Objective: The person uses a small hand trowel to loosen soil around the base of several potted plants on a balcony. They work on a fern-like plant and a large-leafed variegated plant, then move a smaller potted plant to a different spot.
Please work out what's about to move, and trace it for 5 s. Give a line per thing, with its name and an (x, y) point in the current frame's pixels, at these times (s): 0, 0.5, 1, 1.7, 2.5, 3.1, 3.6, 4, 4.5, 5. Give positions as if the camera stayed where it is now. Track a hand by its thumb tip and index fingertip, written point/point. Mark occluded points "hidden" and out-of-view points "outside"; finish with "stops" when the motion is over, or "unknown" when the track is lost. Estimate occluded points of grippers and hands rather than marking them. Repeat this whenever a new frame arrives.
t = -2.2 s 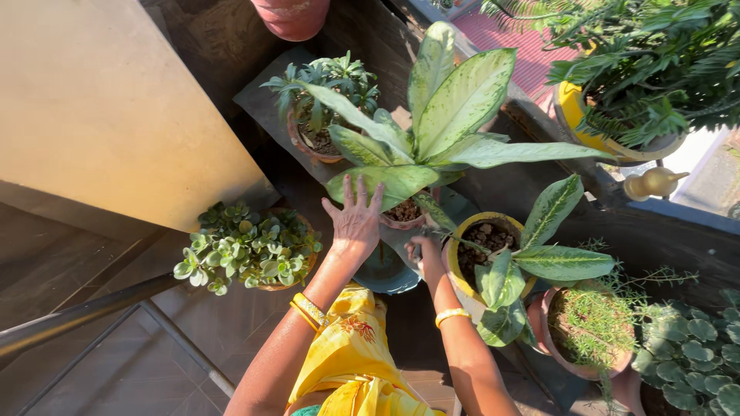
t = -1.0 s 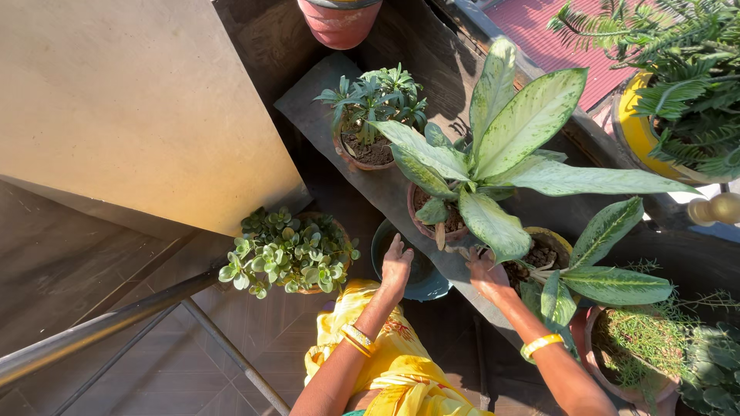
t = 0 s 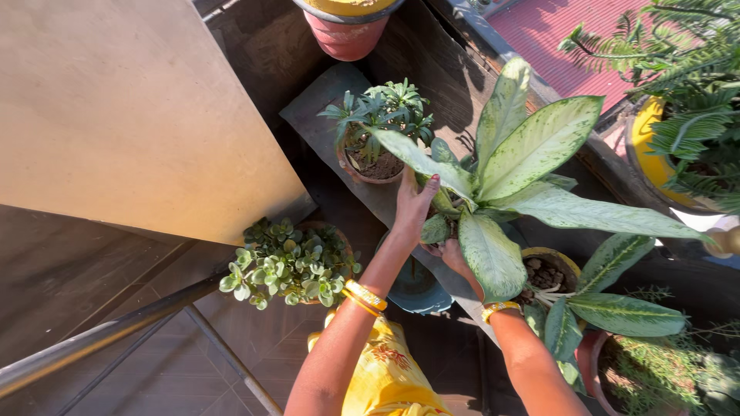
left hand: (435, 175)/(416, 154) (423, 178)/(427, 173) (410, 186)/(418, 188) (414, 182)/(418, 194) (411, 185)/(417, 192) (415, 178)/(420, 182) (413, 190)/(418, 200) (413, 184)/(416, 191) (414, 187)/(414, 198) (418, 191)/(421, 197)
right hand: (445, 240)/(452, 231) (447, 256)/(453, 248) (442, 252)/(449, 247) (423, 237)/(429, 244) (417, 227)/(419, 235) (421, 223)/(421, 230) (422, 212)/(425, 216) (427, 217)/(441, 203) (430, 240)/(440, 230) (442, 243)/(458, 218)

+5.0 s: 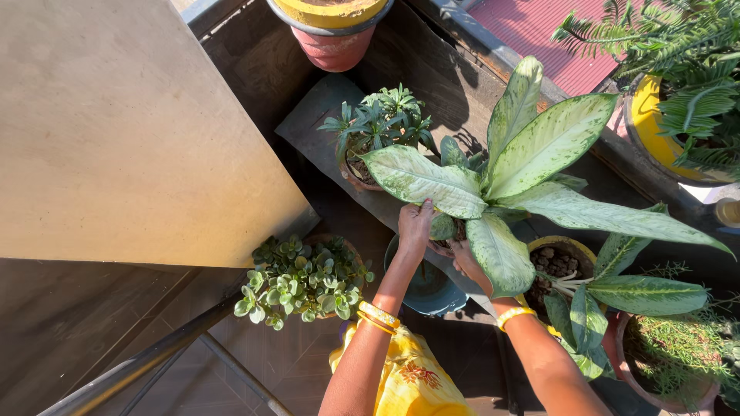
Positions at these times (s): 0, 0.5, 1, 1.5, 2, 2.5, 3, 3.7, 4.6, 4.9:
small metal hand trowel: (442, 248) (446, 251) (449, 253) (454, 247) (458, 243) hidden hidden hidden (510, 254) (508, 260)
left hand: (431, 198)/(434, 204) (431, 201)/(434, 207) (429, 204)/(429, 218) (434, 209)/(435, 211) (441, 225)/(435, 212) (442, 246)/(438, 234) (439, 251)/(435, 238) (451, 253)/(449, 242) (460, 261)/(454, 259) (460, 266)/(457, 265)
right hand: (456, 245)/(468, 219) (465, 255)/(468, 229) (465, 254)/(467, 230) (462, 250)/(467, 230) (461, 239)/(463, 221) (469, 240)/(468, 221) (481, 264)/(478, 245) (485, 266)/(488, 257) (526, 256)/(525, 255) (523, 267)/(529, 266)

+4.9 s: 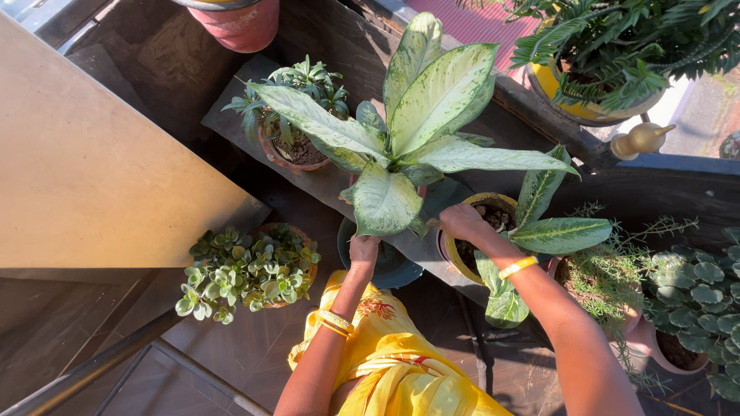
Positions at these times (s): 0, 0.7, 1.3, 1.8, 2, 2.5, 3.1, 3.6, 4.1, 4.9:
small metal hand trowel: (430, 223) hidden hidden (418, 231) (421, 231) (422, 231) (421, 234) (410, 236) (418, 233) (414, 228)
left hand: (380, 233)/(379, 233) (413, 244)/(413, 232) (416, 242)/(413, 227) (425, 237)/(423, 223) (408, 223)/(404, 209) (376, 192)/(380, 182) (374, 189)/(372, 176) (384, 207)/(385, 203) (381, 201)/(379, 196) (383, 206)/(384, 202)
right hand: (444, 228)/(450, 227) (412, 229)/(419, 244) (418, 226)/(422, 244) (414, 234)/(420, 246) (425, 240)/(433, 249) (418, 231)/(421, 246) (421, 232)/(427, 246) (409, 246)/(416, 247) (422, 247)/(430, 256) (414, 235)/(420, 239)

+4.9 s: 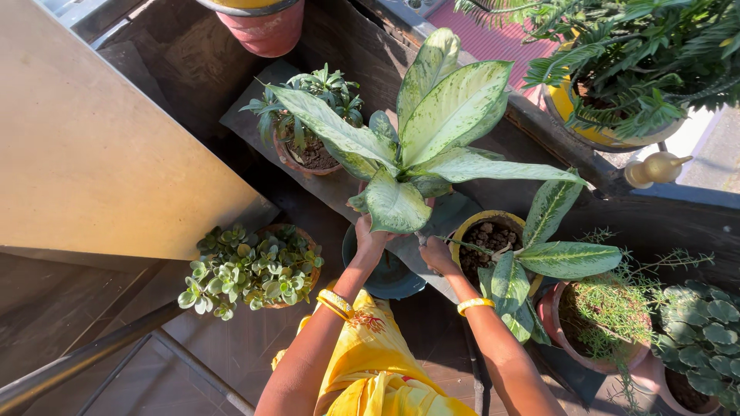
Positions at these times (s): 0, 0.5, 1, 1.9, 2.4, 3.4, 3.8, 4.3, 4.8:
small metal hand trowel: (421, 238) (425, 240) (426, 234) (429, 228) (417, 241) (411, 252) (389, 251) (378, 249) (411, 254)
left hand: (390, 214)/(392, 210) (386, 216)/(385, 207) (388, 219)/(387, 217) (385, 210)/(384, 209) (367, 194)/(372, 182) (382, 209)/(380, 204) (358, 226)/(355, 213) (356, 243)/(354, 231) (356, 244)/(357, 232)
right hand: (420, 245)/(426, 249) (424, 247)/(431, 248) (428, 244)/(434, 241) (431, 240)/(439, 240) (412, 239)/(419, 250) (408, 238)/(407, 245) (385, 233)/(383, 243) (375, 236)/(373, 241) (403, 256)/(406, 261)

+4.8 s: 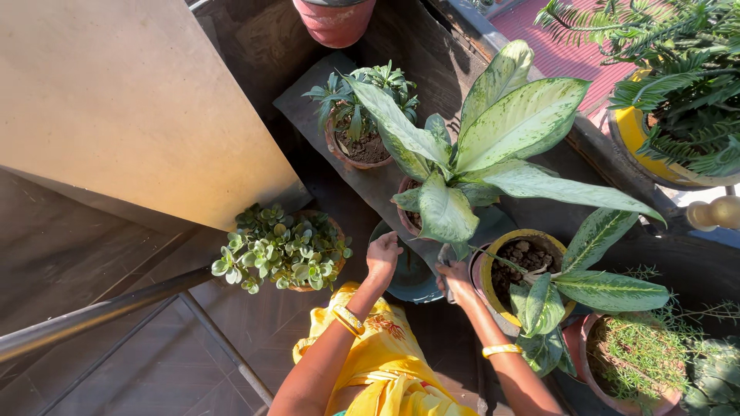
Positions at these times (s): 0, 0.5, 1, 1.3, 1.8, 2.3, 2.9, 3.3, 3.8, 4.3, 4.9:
small metal hand trowel: (444, 261) (441, 260) (448, 262) (455, 260) (462, 252) (463, 248) (457, 235) (457, 238) (450, 257) (451, 270) (448, 269)
left hand: (392, 241)/(394, 230) (403, 245)/(407, 235) (404, 247)/(410, 240) (404, 245)/(409, 238) (412, 242)/(416, 241) (417, 245)/(421, 239) (450, 253)/(447, 247) (442, 247)/(441, 238) (422, 239)/(425, 237) (418, 241)/(420, 238) (419, 251)/(425, 253)
right hand: (435, 261)/(437, 266) (435, 257)/(439, 259) (442, 252)/(444, 258) (450, 256)/(450, 263) (458, 255)/(462, 263) (456, 256)/(458, 266) (459, 252)/(467, 254) (464, 255)/(462, 247) (468, 271)/(469, 254) (473, 297)/(470, 288) (463, 288)/(460, 277)

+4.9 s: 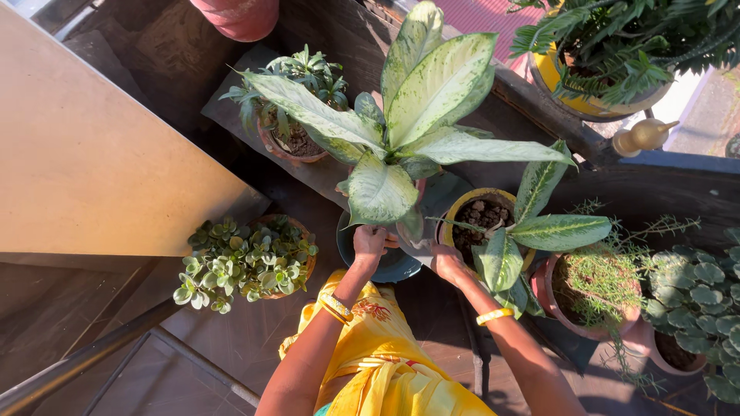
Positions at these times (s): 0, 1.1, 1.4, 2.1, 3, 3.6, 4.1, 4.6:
small metal hand trowel: (416, 240) (385, 250) (339, 279) (335, 290) (251, 189) (231, 144) (241, 124) (242, 139)
small narrow-leafed plant in terracotta pot: (294, 109) (294, 109) (294, 109) (294, 109) (294, 109) (281, 118) (299, 126) (301, 149)
left hand: (383, 229)/(389, 230) (357, 268)/(358, 259) (336, 310)/(331, 299) (333, 323)/(333, 314) (281, 216)/(280, 222) (257, 165)/(256, 172) (266, 149)/(257, 158) (264, 167)/(257, 171)
right hand: (434, 254)/(429, 245) (395, 282)/(398, 284) (364, 318)/(367, 321) (353, 324)/(356, 328) (296, 233)/(293, 230) (318, 126)/(325, 128) (326, 121)/(329, 117) (333, 162)/(336, 160)

